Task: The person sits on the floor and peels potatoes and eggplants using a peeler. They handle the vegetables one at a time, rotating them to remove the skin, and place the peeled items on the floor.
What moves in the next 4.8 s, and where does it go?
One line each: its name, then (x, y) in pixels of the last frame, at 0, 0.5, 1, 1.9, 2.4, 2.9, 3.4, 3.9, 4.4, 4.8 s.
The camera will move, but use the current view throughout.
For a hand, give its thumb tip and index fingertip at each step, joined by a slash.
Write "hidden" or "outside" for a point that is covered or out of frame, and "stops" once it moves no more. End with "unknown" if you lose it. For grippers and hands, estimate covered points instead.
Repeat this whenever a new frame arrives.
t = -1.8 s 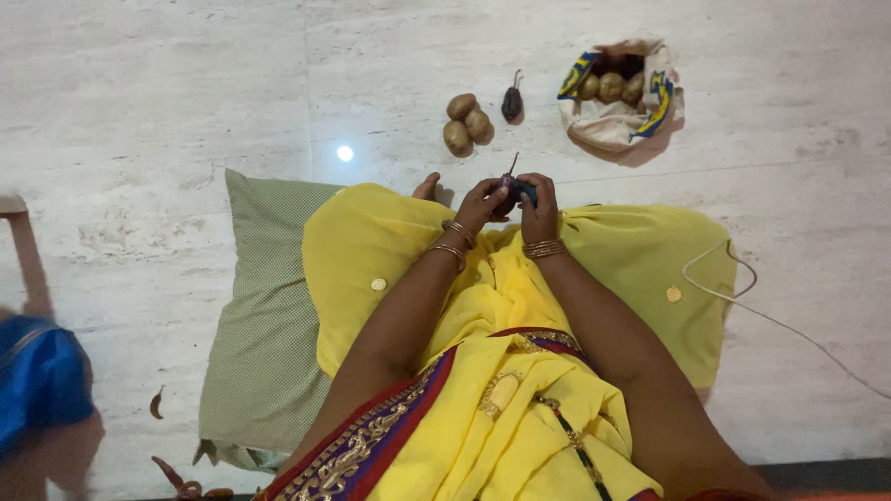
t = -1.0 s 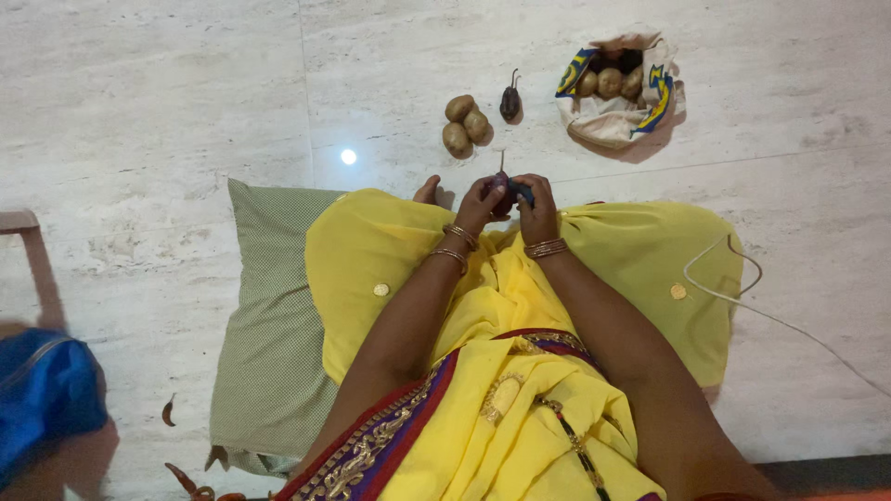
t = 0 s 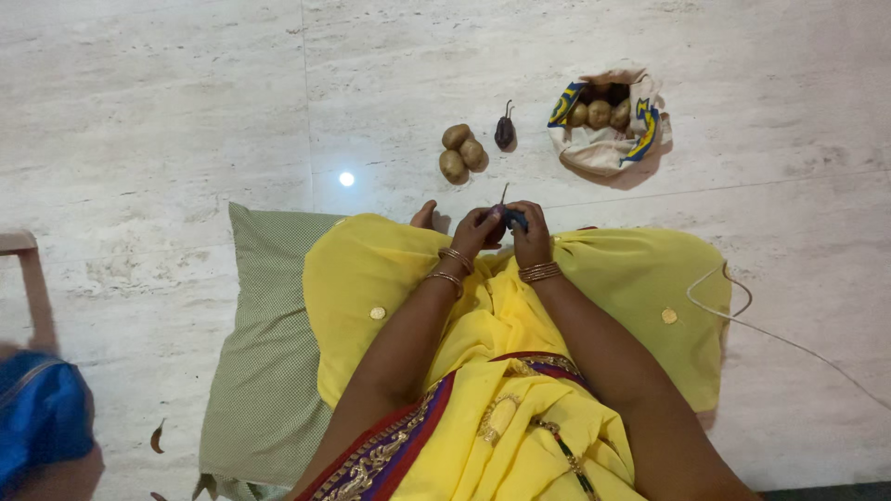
purple eggplant with long stem: (497, 221) (486, 222) (470, 218) (470, 215) (477, 214) (482, 213) (487, 219) (492, 212) (495, 217) (506, 220)
small blue peeler: (517, 220) (505, 223) (490, 229) (496, 232) (500, 232) (507, 228) (509, 229) (513, 227) (514, 223) (520, 215)
left hand: (495, 216)/(495, 213) (487, 218)/(486, 210) (474, 212)/(471, 205) (476, 210)/(470, 205) (486, 213)/(477, 204) (492, 213)/(484, 202) (498, 222)/(488, 205) (504, 217)/(489, 200) (511, 227)/(493, 207) (515, 230)/(511, 205)
right hand: (514, 224)/(510, 209) (504, 228)/(500, 211) (492, 234)/(485, 219) (496, 236)/(490, 222) (501, 236)/(495, 221) (505, 231)/(502, 216) (506, 232)/(501, 217) (510, 232)/(507, 216) (508, 228)/(508, 214) (516, 216)/(516, 201)

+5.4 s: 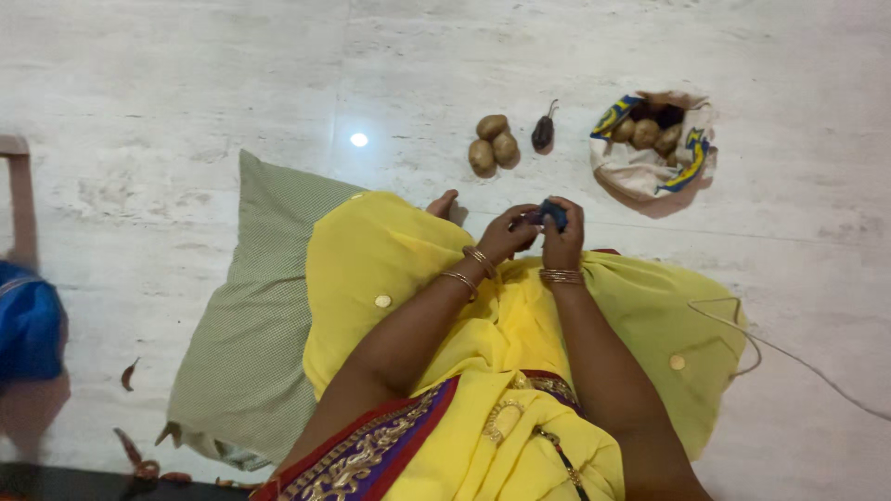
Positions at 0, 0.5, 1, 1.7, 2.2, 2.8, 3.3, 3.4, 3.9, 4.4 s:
purple eggplant with long stem: (533, 218) (513, 212) (508, 227) (502, 211) (504, 205) (518, 216) (509, 216) (510, 219) (519, 227) (520, 228)
small blue peeler: (554, 213) (542, 210) (532, 231) (524, 228) (527, 225) (544, 222) (537, 230) (538, 230) (548, 227) (546, 235)
left hand: (537, 228)/(537, 207) (521, 209)/(515, 203) (517, 210)/(516, 214) (513, 204)/(509, 197) (514, 205)/(510, 193) (527, 218)/(525, 205) (527, 218)/(522, 203) (527, 221)/(525, 205) (534, 229)/(532, 210) (530, 228)/(526, 211)
right hand: (548, 218)/(553, 202) (537, 214)/(540, 197) (527, 235)/(528, 219) (521, 233)/(521, 218) (524, 229)/(524, 214) (537, 227)/(540, 212) (533, 234)/(535, 218) (533, 234)/(534, 220) (535, 230)/(540, 218) (536, 232)/(539, 225)

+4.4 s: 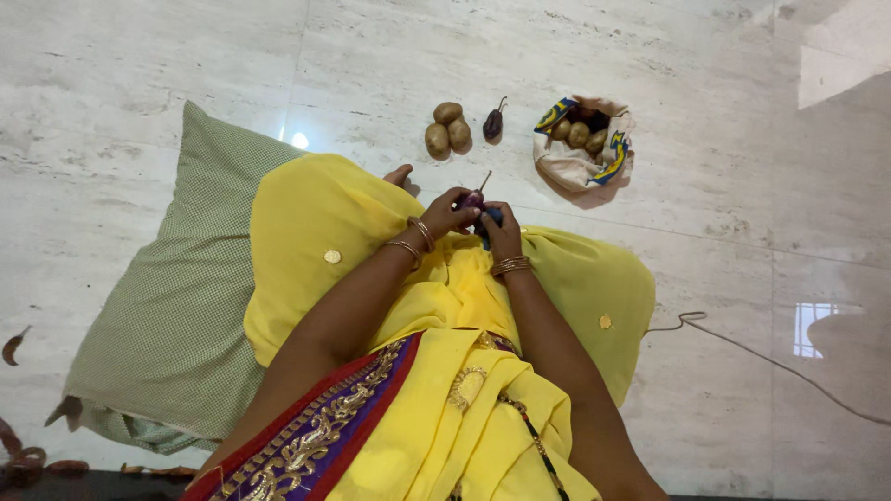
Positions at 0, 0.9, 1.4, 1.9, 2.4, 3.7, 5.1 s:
purple eggplant with long stem: (471, 203) (497, 180) (509, 125) (513, 114) stops
small blue peeler: (490, 218) (487, 212) (514, 152) (560, 134) (585, 134) (511, 214) (482, 202)
brown potato: (561, 129) (561, 129) (561, 129) (561, 129) (561, 129) (470, 193) (460, 198)
left hand: (476, 211)/(473, 197) (480, 188)/(476, 179) (484, 195)/(478, 190) (482, 202)/(479, 197) (482, 200)/(480, 197) (463, 177)/(467, 181) (462, 182)/(460, 191)
right hand: (481, 216)/(484, 210) (492, 187)/(493, 186) (505, 147)/(522, 127) (554, 124)/(559, 119) (573, 130)/(576, 126) (508, 205)/(519, 182) (482, 206)/(480, 194)

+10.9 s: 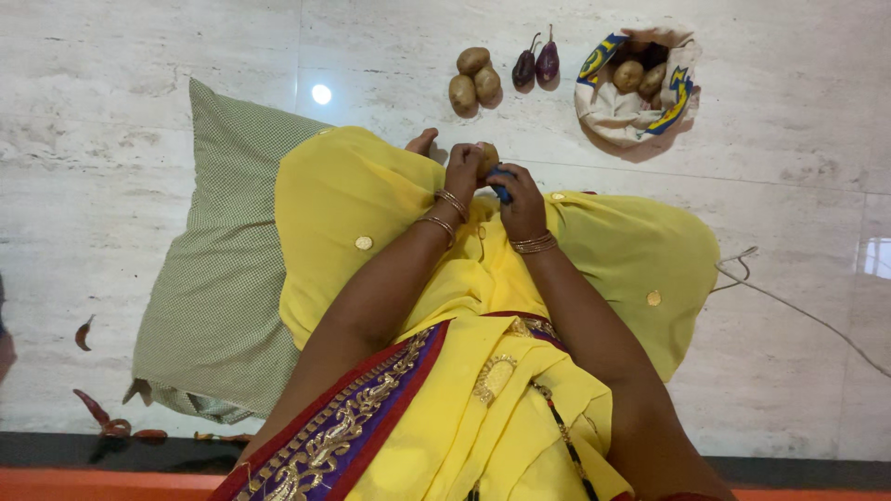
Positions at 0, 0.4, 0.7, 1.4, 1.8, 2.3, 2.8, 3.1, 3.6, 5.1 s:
small blue peeler: (501, 185) (509, 179) (520, 180) (525, 178) (529, 175) (524, 181) (522, 180) (514, 185) (521, 183) (533, 179)
brown potato: (484, 159) (492, 168) (494, 166) (499, 171) (503, 177) (496, 173) (495, 172) (490, 166) (497, 168) (501, 169)
left hand: (479, 145)/(480, 147) (494, 156)/(494, 155) (494, 154)/(494, 154) (497, 158)/(497, 159) (505, 169)/(505, 165) (494, 162)/(490, 163) (504, 163)/(498, 160) (495, 153)/(492, 153) (495, 154)/(497, 157) (501, 158)/(503, 160)
right hand: (506, 193)/(493, 177) (515, 189)/(504, 172) (518, 186)/(512, 167) (519, 185)/(518, 167) (520, 181)/(523, 164) (515, 185)/(519, 167) (512, 184)/(515, 166) (512, 189)/(508, 171) (516, 187)/(516, 167) (530, 187)/(532, 163)

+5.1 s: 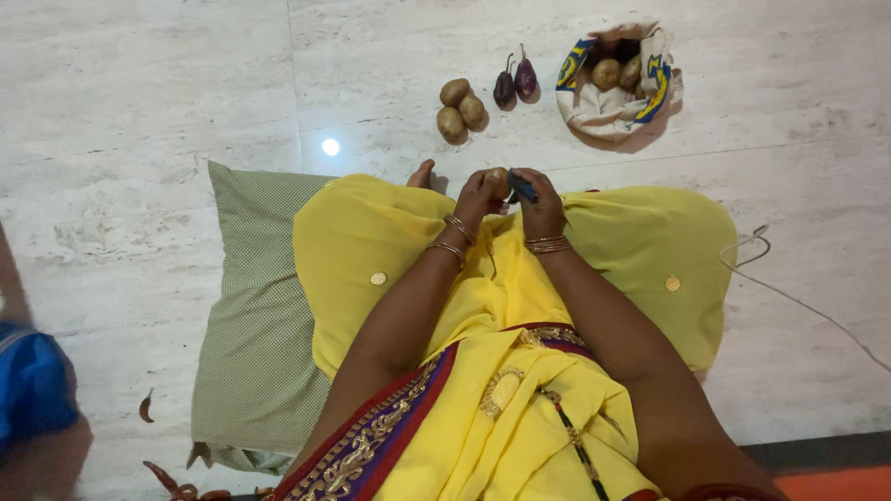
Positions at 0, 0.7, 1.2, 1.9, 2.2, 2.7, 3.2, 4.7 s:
small blue peeler: (521, 186) (504, 192) (506, 193) (505, 192) (512, 189) stops
brown potato: (497, 184) (479, 176) (480, 176) (480, 177) (486, 181) stops
left hand: (493, 173)/(498, 175) (476, 169)/(478, 169) (474, 170)/(478, 167) (471, 169)/(475, 170) (477, 170)/(482, 171) (482, 171)/(481, 169) (487, 174)/(482, 159) (491, 177)/(480, 163)
right hand: (521, 195)/(516, 173) (508, 201)/(500, 180) (506, 200)/(499, 182) (502, 198)/(501, 179) (506, 196)/(506, 177) stops

